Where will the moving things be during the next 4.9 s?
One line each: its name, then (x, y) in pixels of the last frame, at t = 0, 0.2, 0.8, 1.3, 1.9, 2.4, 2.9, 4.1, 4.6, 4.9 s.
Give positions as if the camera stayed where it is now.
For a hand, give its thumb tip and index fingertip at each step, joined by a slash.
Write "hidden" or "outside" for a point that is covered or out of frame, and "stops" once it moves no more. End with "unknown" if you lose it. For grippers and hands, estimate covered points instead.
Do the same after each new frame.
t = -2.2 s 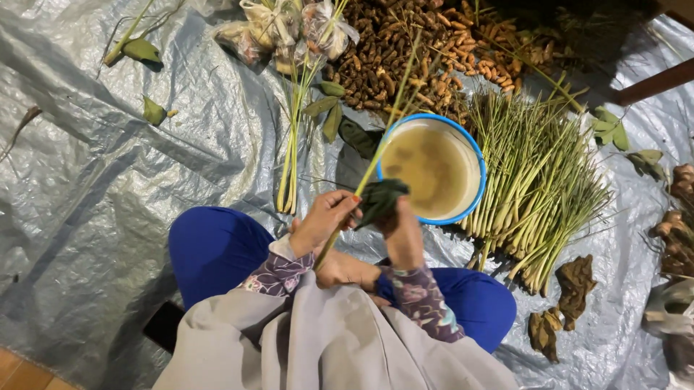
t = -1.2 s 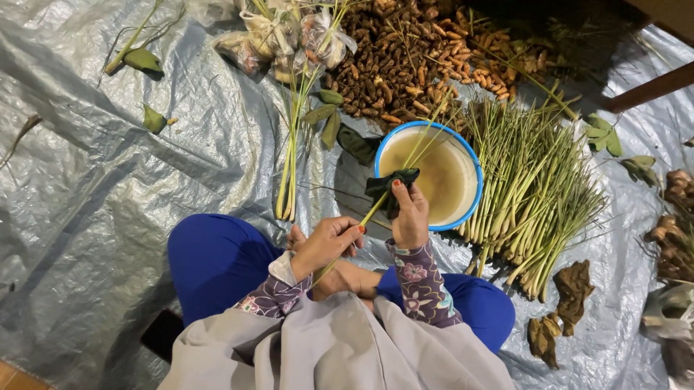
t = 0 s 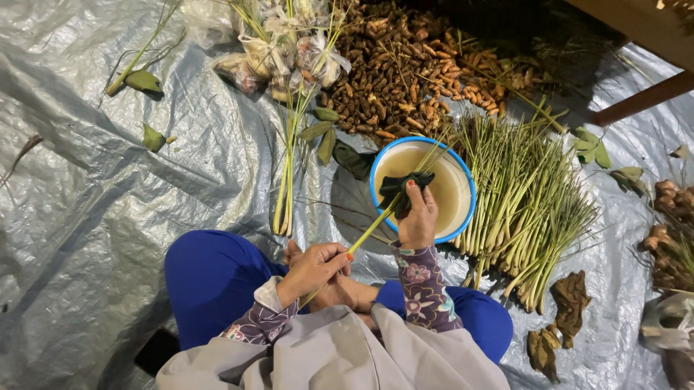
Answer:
lemongrass stalk: (380, 220) (382, 220) (379, 221) (377, 223) (346, 210) (373, 196) (373, 216) (381, 211) (382, 217) (381, 220)
dark green cloth: (404, 190) (417, 183) (436, 171) (444, 169) (471, 171) (359, 213) (376, 207) (391, 196) (408, 187) (420, 181)
left hand: (348, 257)/(354, 260) (345, 259)/(351, 263) (334, 262)/(341, 266) (329, 263)/(336, 270) (319, 249)/(322, 255) (358, 224)/(362, 231) (360, 235)/(363, 240) (356, 247)/(360, 251) (348, 253)/(352, 255) (343, 258)/(349, 262)
right hand: (410, 181)/(413, 177) (422, 173)/(426, 168) (444, 162)/(448, 158) (455, 158)/(454, 156) (500, 170)/(491, 163) (364, 219)/(357, 222) (381, 199)/(381, 196) (402, 185)/(401, 182) (421, 178)/(422, 173) (433, 170)/(432, 165)

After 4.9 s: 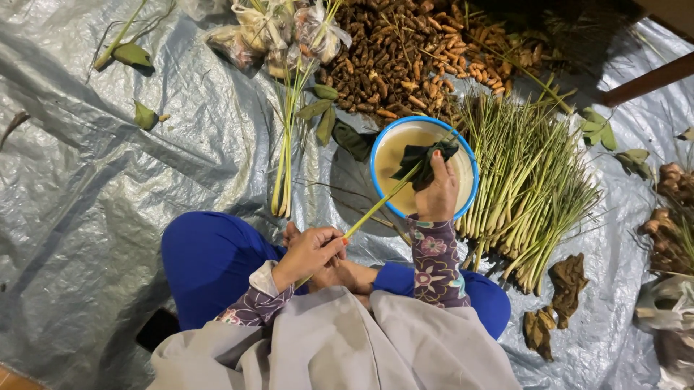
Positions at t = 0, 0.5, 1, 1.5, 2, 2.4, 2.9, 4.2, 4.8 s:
lemongrass stalk: (382, 203) (383, 203) (384, 203) (322, 162) (340, 154) (332, 149) (319, 141) (302, 139) (290, 170)
dark green cloth: (423, 163) (442, 155) (462, 150) (451, 174) (352, 197) (348, 202) (354, 216) (359, 223) (387, 209)
left hand: (343, 241)/(349, 245) (338, 243)/(346, 247) (336, 243)/(342, 247) (325, 187)/(330, 188) (353, 178)/(352, 172) (344, 160)/(345, 159) (329, 149)/(328, 147) (313, 147)/(316, 146) (314, 175)/(311, 171)
right hand: (436, 151)/(436, 146) (455, 146)/(457, 140) (473, 138)/(473, 136) (480, 170)/(463, 155) (358, 179)/(350, 182) (350, 189)/(346, 195) (355, 206)/(351, 207) (365, 215)/(362, 207) (402, 197)/(394, 195)

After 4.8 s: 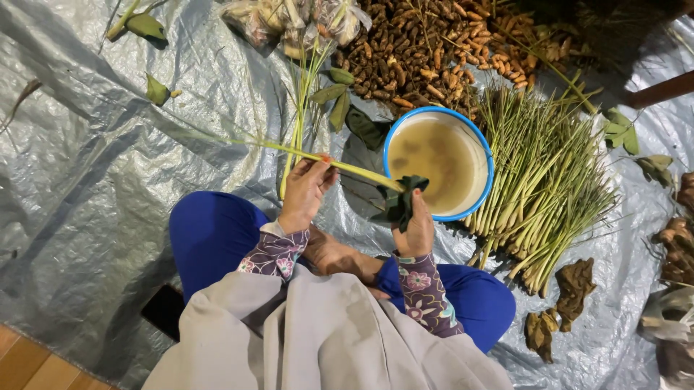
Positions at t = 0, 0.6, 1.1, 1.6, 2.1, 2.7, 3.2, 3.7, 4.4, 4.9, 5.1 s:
lemongrass stalk: (304, 154) (335, 192) (341, 203) (361, 213) (374, 196) (381, 207) (367, 190) (347, 187) (334, 170) stops
dark green cloth: (399, 200) (376, 185) (415, 183) (432, 181) (433, 181) (432, 170) (448, 168) (476, 174) (611, 240) (477, 249) (452, 249)
thin strip of lemongrass husk: hidden hidden hidden hidden hidden hidden (413, 206) (508, 222) (629, 243) (473, 242) (456, 243)
left hand: (328, 160)/(324, 156) (370, 185)/(367, 179) (359, 200)/(359, 196) (362, 193)/(374, 184) (381, 196)/(385, 194) (388, 208)/(389, 211) (374, 192)/(378, 197) (355, 190)/(354, 195) (343, 170)/(337, 184) (338, 170)/(343, 175) (342, 170)/(345, 173)
right hand: (416, 188)/(407, 186) (402, 190)/(399, 179) (427, 177)/(429, 169) (449, 182)/(451, 168) (457, 175)/(447, 162) (439, 160)/(441, 156) (446, 149)/(443, 154) (473, 165)/(471, 169) (632, 244)/(632, 233) (487, 242)/(485, 238) (462, 237)/(460, 238)

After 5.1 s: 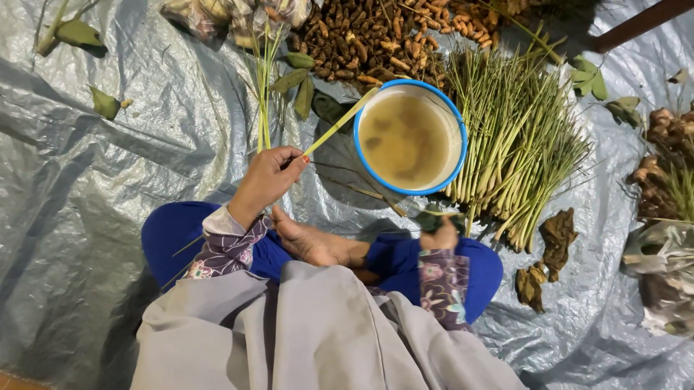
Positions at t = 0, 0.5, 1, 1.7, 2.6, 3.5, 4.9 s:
lemongrass stalk: (295, 161) (285, 144) (331, 164) (356, 199) (350, 215) (344, 212) (347, 210)
dark green cloth: (436, 221) (391, 214) (375, 197) (369, 169) (389, 157) (423, 145) (382, 168)
thin strip of lemongrass husk: (438, 214) (376, 197) hidden hidden (339, 186) stops
left hand: (305, 161)/(309, 163) (292, 146)/(295, 148) (333, 169)/(339, 169) (359, 200)/(362, 207) (351, 216)/(358, 220) (346, 214)/(350, 218) (350, 209)/(355, 216)
right hand: (444, 208)/(443, 208) (410, 208)/(400, 206) (402, 186)/(385, 176) (375, 162)/(373, 162) (400, 151)/(400, 155) (433, 137)/(435, 127) (385, 161)/(385, 155)

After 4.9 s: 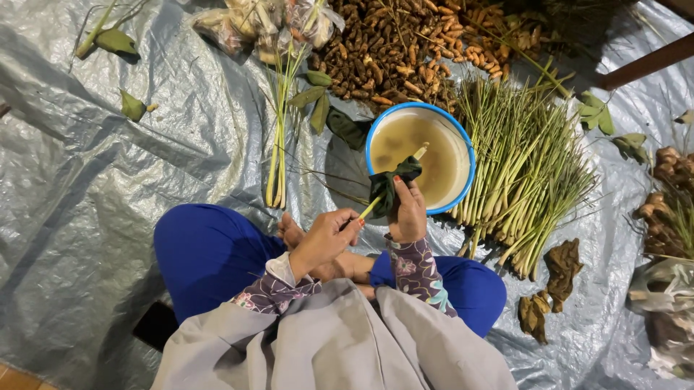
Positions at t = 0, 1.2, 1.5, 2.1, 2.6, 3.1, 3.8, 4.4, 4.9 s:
lemongrass stalk: (357, 221) (355, 223) (352, 223) (352, 199) (359, 220) (356, 226) (357, 215) (344, 211) (332, 170)
dark green cloth: (393, 184) (412, 171) (415, 168) (372, 186) (398, 181) (408, 178) (392, 184) (428, 185) (418, 192)
left hand: (360, 220)/(365, 227) (360, 224)/(364, 231) (357, 216)/(365, 226) (361, 205)/(363, 201) (362, 219)/(366, 220) (361, 225)/(366, 224) (366, 213)/(367, 213) (360, 210)/(361, 209) (345, 173)/(345, 165)
right hand: (396, 177)/(396, 172) (415, 163)/(418, 159) (428, 163)/(427, 158) (377, 202)/(378, 192) (404, 175)/(403, 170) (423, 168)/(414, 163) (397, 181)/(394, 176) (445, 171)/(430, 167) (429, 189)/(418, 180)

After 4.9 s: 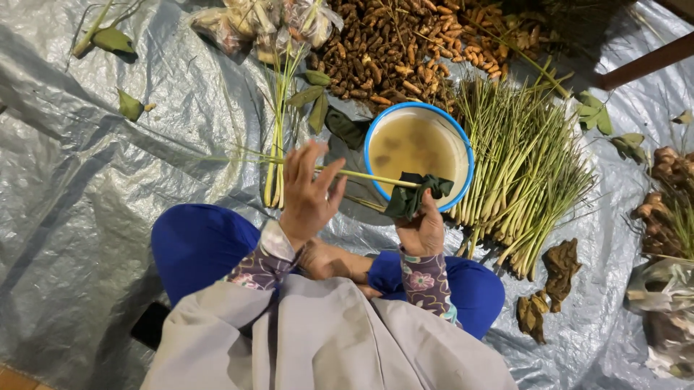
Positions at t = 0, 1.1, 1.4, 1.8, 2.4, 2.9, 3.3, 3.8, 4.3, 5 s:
lemongrass stalk: (331, 170) (342, 133) (388, 160) (391, 185) (387, 198) (385, 204) (382, 205) (381, 204) (377, 203) (340, 186)
dark green cloth: (416, 193) (387, 206) (371, 184) (393, 179) (417, 172) (431, 167) (448, 160) (466, 156) (470, 158) (487, 158)
left hand: (344, 173)/(344, 166) (335, 167)/(345, 172) (365, 201)/(366, 213) (362, 216)/(362, 231) (348, 234)/(347, 249) (339, 240)/(337, 257) (325, 243)/(327, 257) (316, 244)/(315, 258) (307, 238)/(308, 253) (301, 222)/(306, 230)
right hand: (428, 190)/(417, 181) (398, 202)/(390, 198) (373, 191)/(370, 188) (398, 171)/(395, 169) (425, 162)/(424, 162) (437, 154)/(437, 154) (455, 149)/(455, 151) (473, 147)/(472, 147) (480, 150)/(478, 147) (511, 161)/(498, 149)

